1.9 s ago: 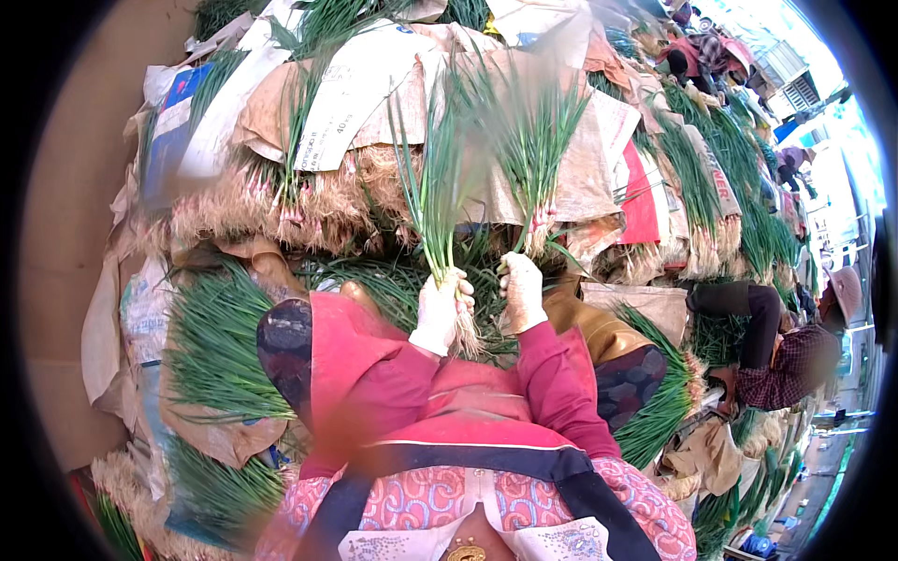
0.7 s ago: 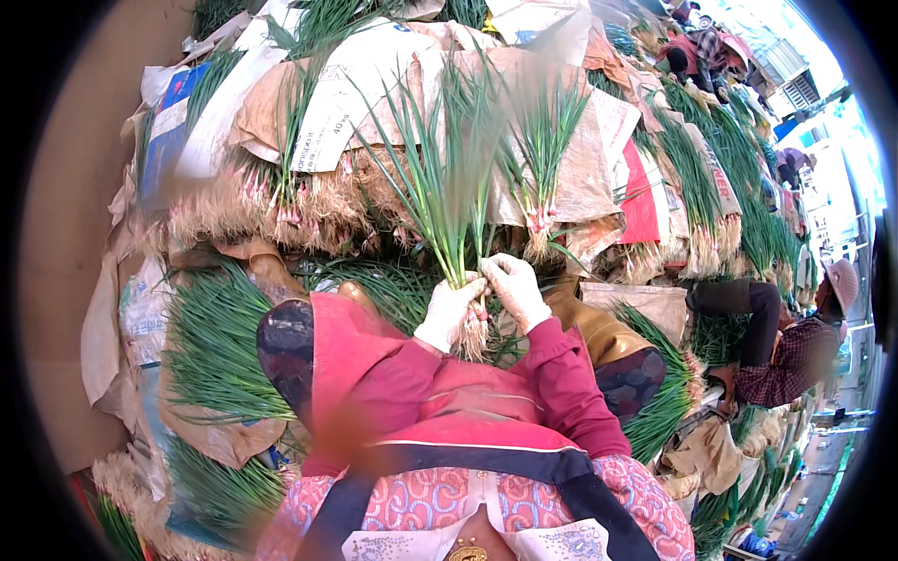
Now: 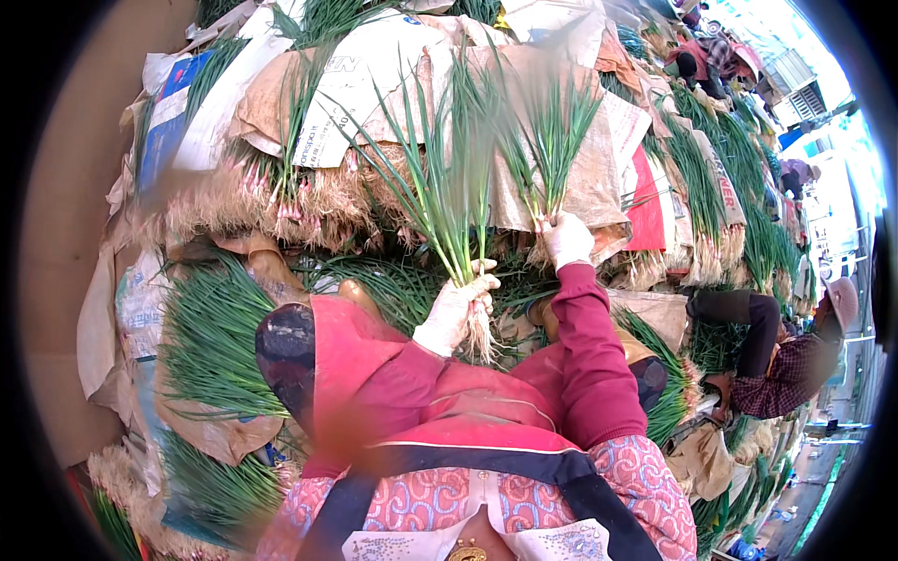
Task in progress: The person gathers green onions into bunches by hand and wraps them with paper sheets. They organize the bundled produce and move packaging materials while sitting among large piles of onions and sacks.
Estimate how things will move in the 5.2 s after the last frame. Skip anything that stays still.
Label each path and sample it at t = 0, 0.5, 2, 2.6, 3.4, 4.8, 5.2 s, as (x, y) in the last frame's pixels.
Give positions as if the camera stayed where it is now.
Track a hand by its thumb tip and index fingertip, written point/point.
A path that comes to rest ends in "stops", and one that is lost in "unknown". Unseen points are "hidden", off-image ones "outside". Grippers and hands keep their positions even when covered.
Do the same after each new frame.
right hand: (546, 220)/(556, 227) (510, 280)/(501, 293) (534, 219)/(541, 215) (534, 208)/(544, 214) (498, 262)/(482, 271) (558, 208)/(555, 214) (537, 232)/(538, 232)

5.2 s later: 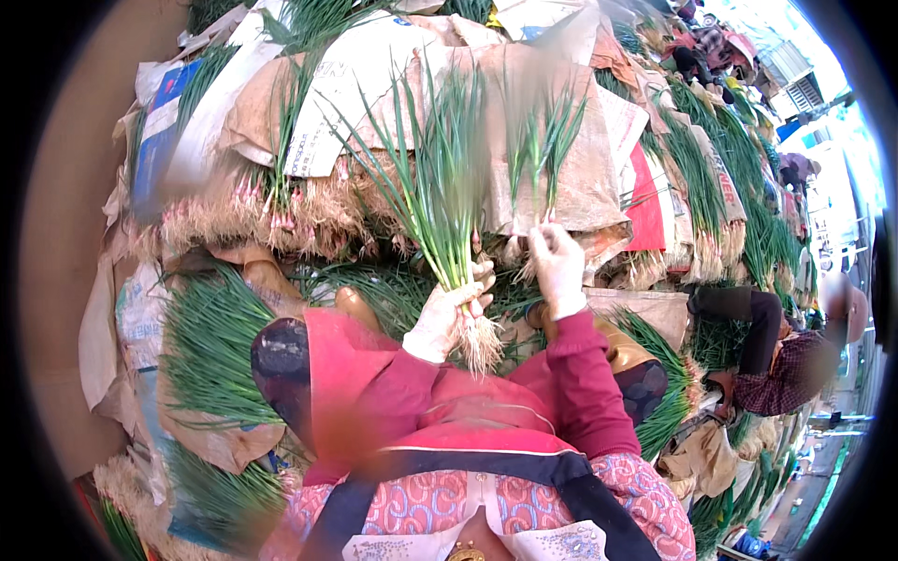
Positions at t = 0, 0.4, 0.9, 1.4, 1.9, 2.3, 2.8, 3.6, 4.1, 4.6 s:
small cluster of green onions: (553, 157) (553, 157) (553, 157) (553, 157) (553, 157) (553, 157) (553, 157) (546, 178) hidden hidden
left hand: (477, 285)/(479, 268) (481, 287)/(483, 275) (470, 298)/(475, 274) (473, 293)/(476, 270) (473, 282)/(475, 268) (482, 293)/(484, 288) (481, 291)/(481, 276) (482, 290)/(486, 269) (482, 294)/(485, 282) (477, 290)/(485, 268)
right hand: (533, 235)/(535, 234) (503, 252)/(488, 267) (488, 252)/(475, 261) (492, 269)/(497, 276) (520, 229)/(523, 239) (482, 264)/(484, 277) (498, 268)/(509, 279) (550, 231)/(537, 239) (484, 265)/(485, 275) (511, 246)/(519, 253)

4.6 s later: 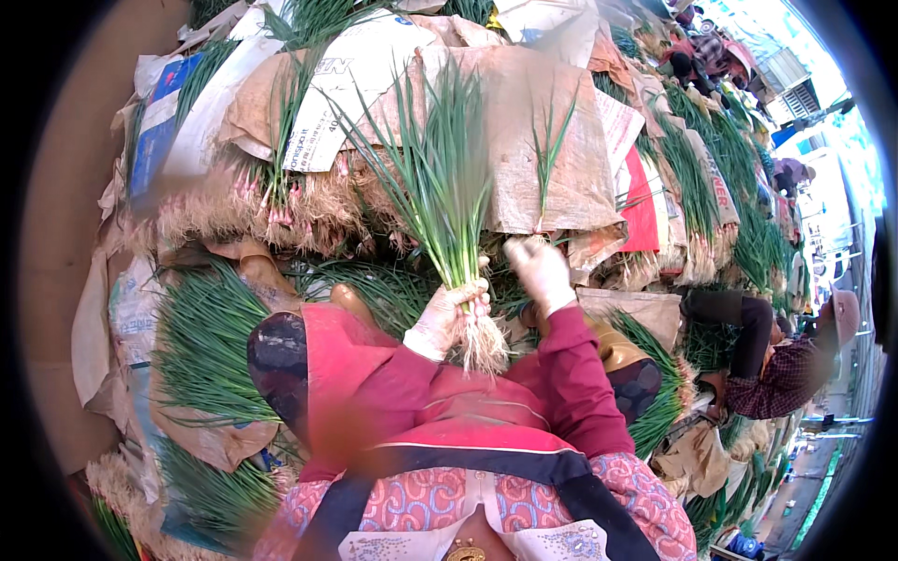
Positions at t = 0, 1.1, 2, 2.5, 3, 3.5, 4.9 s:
bunch of green onions: (449, 229) (450, 233) (453, 237) (376, 214) (361, 230) (370, 233) (412, 249)
single green onion: (543, 171) (492, 224) hidden hidden hidden hidden hidden
thin green onion sprig: hidden hidden hidden (489, 193) (465, 188) (412, 253) (433, 244)
left hand: (476, 287)/(484, 265) (474, 290)/(480, 274) (481, 305)/(481, 291) (412, 309)/(411, 266) (406, 305)/(412, 245) (429, 293)/(430, 276) (462, 308)/(462, 293)
right hand: (509, 245)/(517, 252) (490, 261)/(478, 268) (488, 272)/(489, 277) (487, 301)/(493, 308) (472, 234)/(482, 244) (458, 286)/(457, 284) (461, 255)/(460, 269)

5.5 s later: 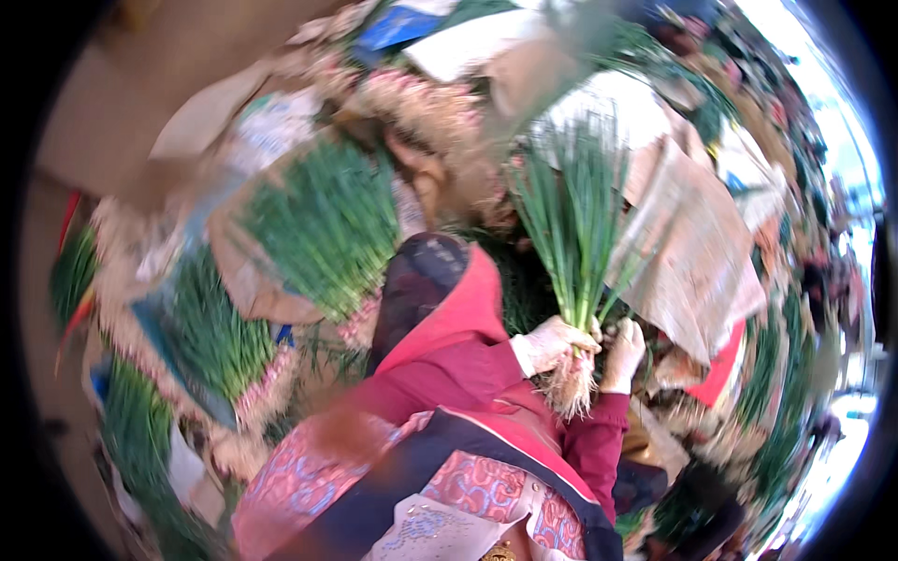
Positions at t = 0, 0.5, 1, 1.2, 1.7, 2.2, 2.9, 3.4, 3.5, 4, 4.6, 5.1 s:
bunch of green onions: (575, 259) (444, 150) (350, 254) (343, 253) (331, 239) hidden hidden hidden hidden hidden hidden hidden
beige woven sack: (688, 259) (688, 259) (688, 259) (688, 259) (685, 248) (728, 240) (591, 210) (203, 74) (203, 86) (242, 83) stops
red and white sack: (748, 295) (748, 295) (748, 295) (748, 295) (748, 295) (748, 295) (748, 295) (748, 295) (748, 295) (715, 292) (730, 316) (681, 250)
left hand: (595, 340)/(597, 333) (487, 242)/(508, 204) (382, 282)/(386, 281) (372, 285)/(366, 283) (345, 284)/(335, 277) (599, 279)/(590, 208) (485, 155)/(498, 153) (195, 99)/(200, 110) (247, 114)/(254, 124) (477, 149)/(490, 140) (608, 294)/(617, 286) (588, 282)/(578, 240)
right hand: (621, 318)/(613, 327) (591, 318)/(583, 326) (559, 361)/(558, 363) (616, 322)/(640, 302) (669, 308)/(672, 291) (707, 322)/(711, 296) (666, 371)/(666, 342) (580, 336)/(578, 321) (606, 329)/(612, 316) (677, 320)/(686, 307) (737, 367)/(741, 359) (604, 259)/(603, 241)

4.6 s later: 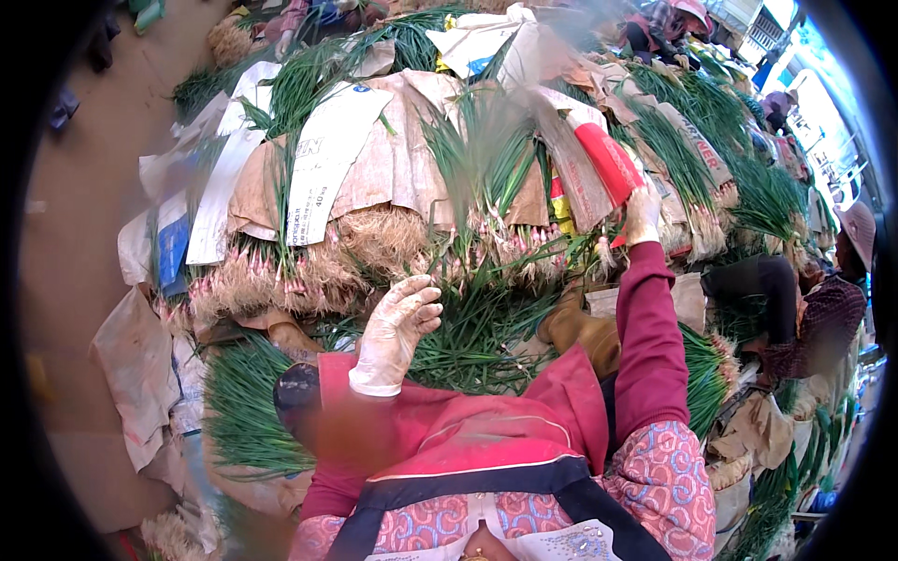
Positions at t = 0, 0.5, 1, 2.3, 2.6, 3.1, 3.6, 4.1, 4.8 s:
red and white sack: (589, 157) (463, 179) (464, 189) (176, 351) (196, 354) (53, 361) (139, 422) stops
white printed 40kg sack: (351, 157) (351, 157) (351, 157) (351, 157) (351, 157) (351, 157) (351, 157) (329, 150) (368, 105)
left hand: (410, 299)/(420, 279) (421, 287)/(390, 264) (400, 257)/(421, 251) (250, 339)/(242, 317) (267, 343)/(263, 309) (71, 361)/(69, 360) (262, 301)/(257, 287) (347, 229)/(323, 197) (409, 180)/(420, 178)
right hand: (634, 187)/(632, 176) (402, 267)/(392, 254) (524, 251)/(552, 228) (507, 189)/(510, 171) (460, 192)/(460, 176) (450, 239)/(451, 219) (408, 222)/(408, 188) (406, 186)/(397, 171) (415, 204)/(407, 188)

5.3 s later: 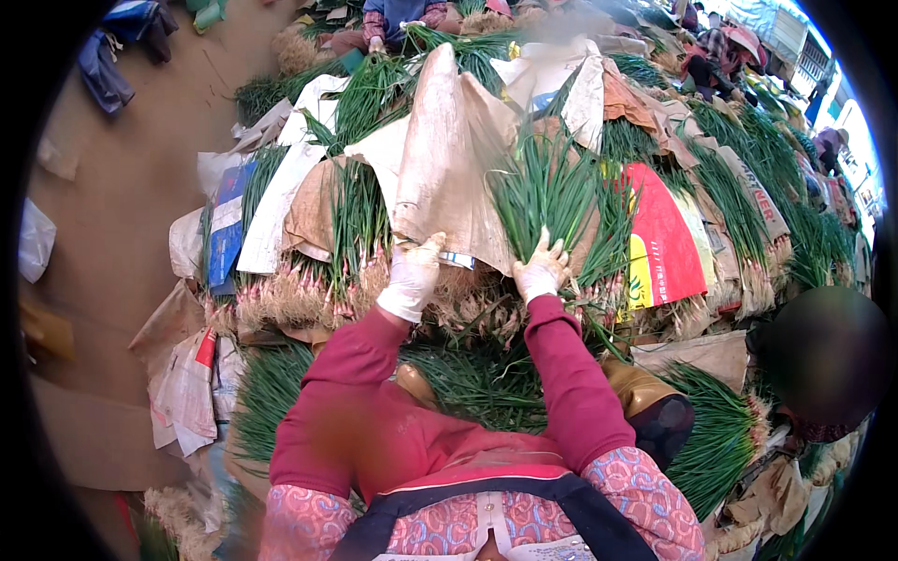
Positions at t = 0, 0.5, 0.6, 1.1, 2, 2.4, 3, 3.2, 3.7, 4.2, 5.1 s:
white printed 40kg sack: (442, 161) (310, 244) (285, 282) (341, 320) (283, 372) (136, 380) (176, 377) stops
handful of green onions: (544, 199) (612, 173) (622, 191) (614, 208) (614, 208) (614, 208) (614, 208) (614, 208) (614, 208) (614, 208) hidden
brown woven sack: (313, 208) (313, 208) (313, 208) (313, 208) (313, 208) (313, 208) (313, 208) (313, 208) (316, 210) (339, 170) (497, 142)
large bundle of green onions: (368, 231) (368, 231) (368, 231) (368, 231) (368, 231) (368, 231) (368, 231) (368, 231) (379, 206) (438, 187) (679, 189)
left hand: (437, 235)/(434, 223) (179, 242)/(192, 227) (159, 284)/(168, 264) (313, 357)/(309, 332) (250, 430)/(257, 412) (137, 417)/(142, 406) (346, 264)/(341, 258) (350, 255)/(333, 253) (336, 236)/(327, 246) (345, 205)/(345, 210) (506, 193)/(515, 187)
right hand: (520, 266)/(550, 229) (621, 237)/(637, 207) (627, 244)/(648, 212) (389, 303)/(380, 231) (311, 442)/(273, 424) (411, 382)/(399, 360) (516, 272)/(511, 241) (516, 260)/(514, 247) (509, 249)/(503, 250) (498, 244)/(493, 243) (667, 257)/(666, 245)

